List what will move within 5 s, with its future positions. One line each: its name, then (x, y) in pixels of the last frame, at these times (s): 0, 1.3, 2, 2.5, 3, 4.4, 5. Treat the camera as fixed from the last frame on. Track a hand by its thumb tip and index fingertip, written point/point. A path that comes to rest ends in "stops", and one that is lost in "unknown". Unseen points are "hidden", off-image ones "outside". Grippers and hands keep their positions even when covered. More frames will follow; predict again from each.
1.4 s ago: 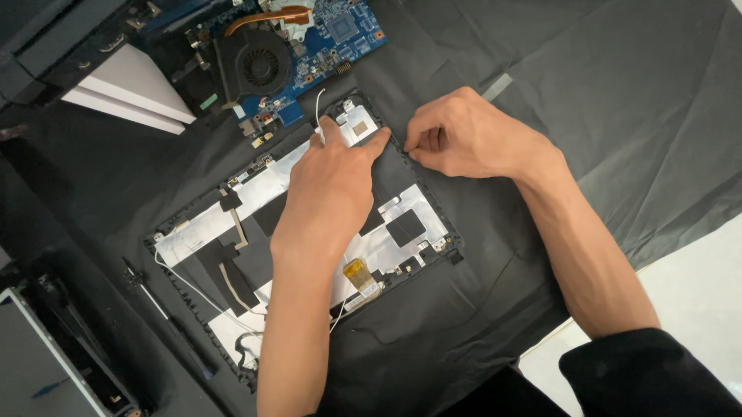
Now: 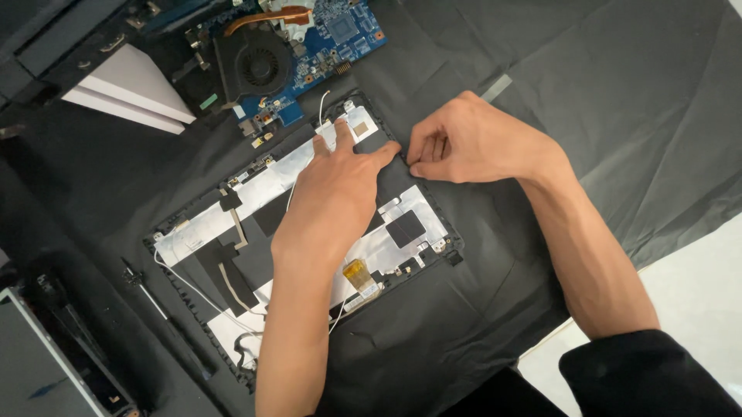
thin black antenna wire: (510, 257) (507, 261) (498, 279) (478, 278) (465, 273) (458, 272) (454, 263)
left hand: (356, 175)/(392, 143) (354, 188)/(400, 156) (368, 181)/(399, 159) (367, 183)/(401, 153) (365, 185)/(399, 155) (376, 175)/(404, 150) (420, 184)/(415, 143)
right hand: (417, 168)/(419, 162) (424, 167)/(425, 163) (420, 186)/(414, 181) (434, 183)/(423, 177) (440, 207)/(429, 194) (452, 217)/(450, 207) (453, 218)/(449, 208)

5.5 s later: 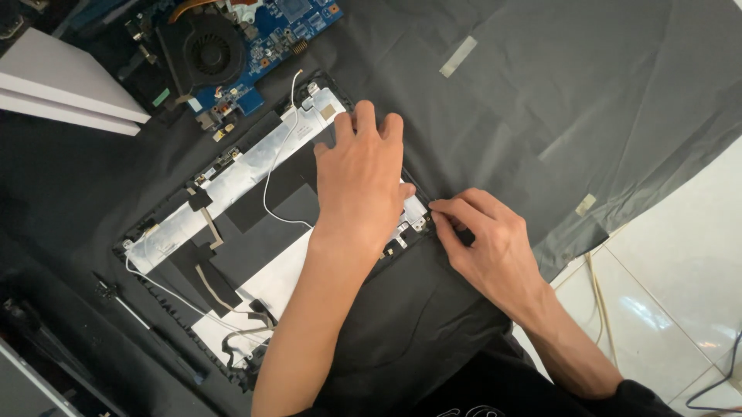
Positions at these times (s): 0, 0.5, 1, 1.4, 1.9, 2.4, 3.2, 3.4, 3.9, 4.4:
thin black antenna wire: (441, 255) (447, 252) (449, 254) (453, 265) (485, 261) (492, 264) (472, 261) stops
left hand: (408, 189)/(387, 137) (410, 187)/(386, 131) (419, 191)/(387, 132) (421, 193)/(388, 132) (425, 199)/(393, 132) (427, 196)/(394, 134) (435, 201)/(400, 134) (429, 199)/(395, 137) (420, 185)/(394, 139) (423, 202)/(390, 139)
right hand: (438, 214)/(436, 206) (449, 222)/(447, 204) (454, 227)/(448, 215) (453, 269)/(444, 259) (471, 250)/(472, 243) (462, 238)/(460, 223) (461, 242)/(459, 225) (464, 244)/(457, 230) (468, 243)/(457, 233) (468, 239)/(458, 229)

